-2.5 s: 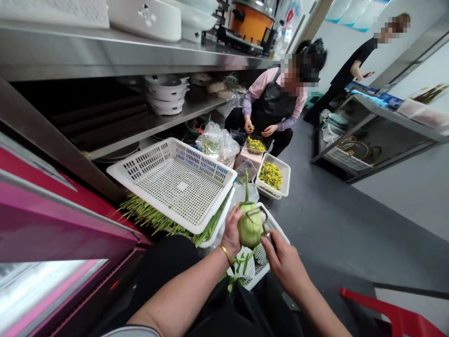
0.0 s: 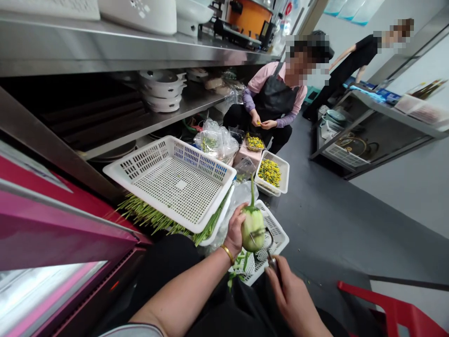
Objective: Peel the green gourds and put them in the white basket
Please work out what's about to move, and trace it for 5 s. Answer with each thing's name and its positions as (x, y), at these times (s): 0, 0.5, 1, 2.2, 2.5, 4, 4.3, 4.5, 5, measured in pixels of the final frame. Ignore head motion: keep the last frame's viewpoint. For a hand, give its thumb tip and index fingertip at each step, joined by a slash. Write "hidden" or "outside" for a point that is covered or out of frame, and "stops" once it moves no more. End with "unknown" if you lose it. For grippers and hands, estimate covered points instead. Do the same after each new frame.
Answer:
small pale green gourd: (253, 228) (267, 251) (235, 210) hidden hidden (180, 164) stops
round green gourd: hidden hidden (253, 230) (253, 230) (253, 230) (270, 231) (283, 265) (267, 259) (260, 244)
metal vegetable peeler: (268, 248) (284, 273) (292, 289) (281, 225) (317, 217) (313, 237) (322, 269) (324, 281) (308, 277)
left hand: (246, 215)/(250, 205) (264, 228)/(270, 236) (251, 207)/(242, 194) unknown
right hand: (269, 265)/(266, 261) (287, 297)/(283, 292) (292, 296)/(285, 292) (284, 228)/(277, 226) (313, 225)/(307, 222) (311, 240)/(297, 236) (326, 288)/(293, 258) (321, 300)/(296, 266) (313, 302)/(291, 261)

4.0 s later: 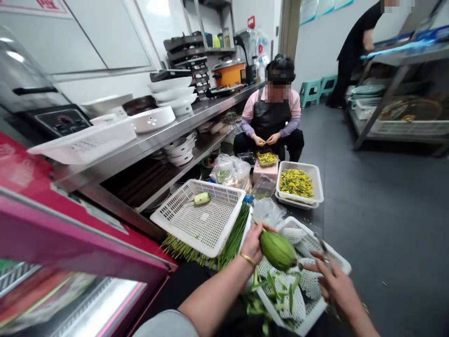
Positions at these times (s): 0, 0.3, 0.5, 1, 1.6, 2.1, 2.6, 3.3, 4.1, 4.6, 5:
round green gourd: (278, 251) (260, 284) (258, 281) (247, 264) (236, 268) (225, 251) (230, 247) (232, 247) (232, 246) (232, 244) (237, 258)
metal vegetable peeler: (323, 253) (291, 284) (292, 299) (271, 292) (241, 274) (254, 282) (254, 289) (275, 306) outside (256, 293) (248, 268)
left hand: (263, 222)/(266, 229) (232, 247)/(244, 247) (232, 259)/(258, 273) (223, 264)/(243, 253) (218, 255)/(232, 251) (205, 238)/(221, 240) (206, 237)/(221, 239) (210, 240)/(226, 245) (214, 239)/(224, 236) (214, 239)/(223, 238) (219, 248)/(230, 244)
right hand: (315, 255)/(309, 253) (280, 302)/(271, 276) (272, 316)/(275, 284) (262, 317)/(264, 278) (241, 294)/(241, 282) (255, 311)/(252, 301) (256, 316)/(256, 313) (277, 335)/(273, 321) outside (252, 323)/(249, 300) (249, 306)/(247, 285)

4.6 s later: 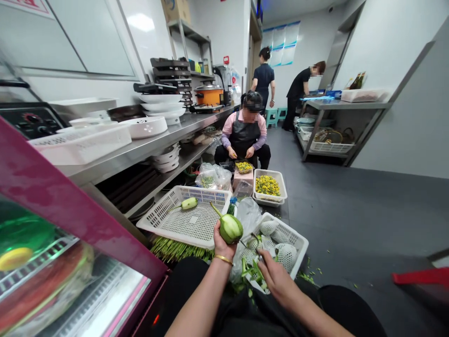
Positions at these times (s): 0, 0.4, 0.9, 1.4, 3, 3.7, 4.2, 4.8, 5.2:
round green gourd: (231, 228) (236, 238) (232, 234) (228, 230) (236, 234) (234, 230) (233, 230) (229, 227) (234, 233)
metal vegetable peeler: (256, 249) (251, 229) (260, 251) hidden (249, 227) (244, 229) (243, 231) (249, 263) (245, 229)
right hand: (257, 265)/(251, 257) (256, 248)/(251, 242) (264, 267)/(260, 265) unknown

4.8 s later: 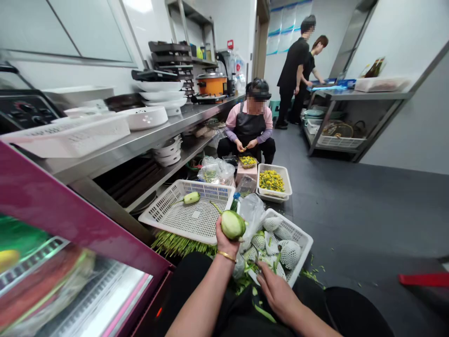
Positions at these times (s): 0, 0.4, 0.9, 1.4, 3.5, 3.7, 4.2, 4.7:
round green gourd: (233, 225) (238, 231) (239, 239) (237, 227) (238, 226) (234, 221) stops
metal vegetable peeler: (254, 262) (250, 228) (260, 236) (269, 285) (249, 236) (259, 256) (264, 238) (264, 270)
left hand: (221, 215)/(231, 214) (228, 220)/(233, 217) (227, 222)/(239, 227) (227, 218)/(232, 219) (228, 216)/(232, 216) (227, 215)/(230, 215) (228, 216)/(234, 214) (225, 215)/(229, 213)
right hand: (258, 270)/(252, 258) (255, 248)/(250, 238) (265, 246)/(258, 242) (271, 288)/(264, 280) (253, 258)/(249, 247) (259, 266)/(255, 256) (263, 251)/(259, 244) (264, 273)/(259, 269)

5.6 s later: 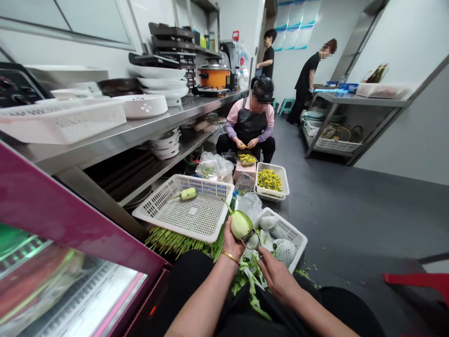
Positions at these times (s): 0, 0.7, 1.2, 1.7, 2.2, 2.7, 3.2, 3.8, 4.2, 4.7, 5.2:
round green gourd: (241, 225) (245, 231) (239, 225) (234, 219) (244, 231) (243, 230) (242, 228) (241, 227) (236, 222) (238, 225) (242, 230)
metal vegetable peeler: (254, 246) (257, 225) (268, 248) (266, 239) (253, 222) (251, 222) (253, 222) (250, 235) (267, 245) (263, 276) (257, 239)
left hand: (230, 216)/(238, 217) (238, 221)/(245, 220) (231, 218)/(238, 217) (221, 217)/(235, 215) (236, 222)/(245, 222) (237, 221)/(240, 219) unknown
right hand: (257, 262)/(251, 249) (261, 235)/(256, 232) (270, 264)/(263, 260) (268, 256)/(262, 247) (258, 235)/(253, 230) (255, 238)/(252, 232) (260, 238)/(256, 233) (257, 249)/(253, 239) (271, 261)/(265, 253) (266, 281)/(261, 277) (259, 256)/(255, 249)

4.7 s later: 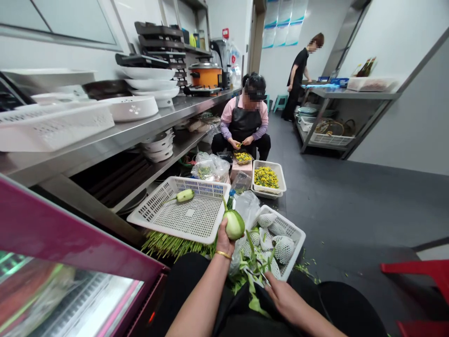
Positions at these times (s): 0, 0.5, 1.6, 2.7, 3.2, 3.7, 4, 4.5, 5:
round green gourd: (234, 224) (238, 229) (239, 229) (232, 226) (239, 233) (237, 225) (235, 227) (235, 228) (239, 228)
metal vegetable peeler: (261, 273) (254, 236) (247, 217) (246, 230) (256, 227) (266, 267) (252, 245) (247, 237) (247, 220)
left hand: (226, 217)/(232, 214) (231, 220)/(237, 217) (233, 221)/(237, 218) (225, 219)/(231, 217) (232, 220)/(239, 222) (230, 218)/(232, 217) (228, 219)/(229, 218) (228, 217)/(233, 217) (233, 223)/(236, 218)
right hand: (264, 277)/(259, 274) (257, 254)/(252, 247) (249, 227)/(247, 225) (253, 249)/(249, 241) (261, 238)/(257, 233) (270, 277)/(264, 272) (255, 261)/(251, 255) (253, 258)/(250, 250) (252, 233)/(248, 230)

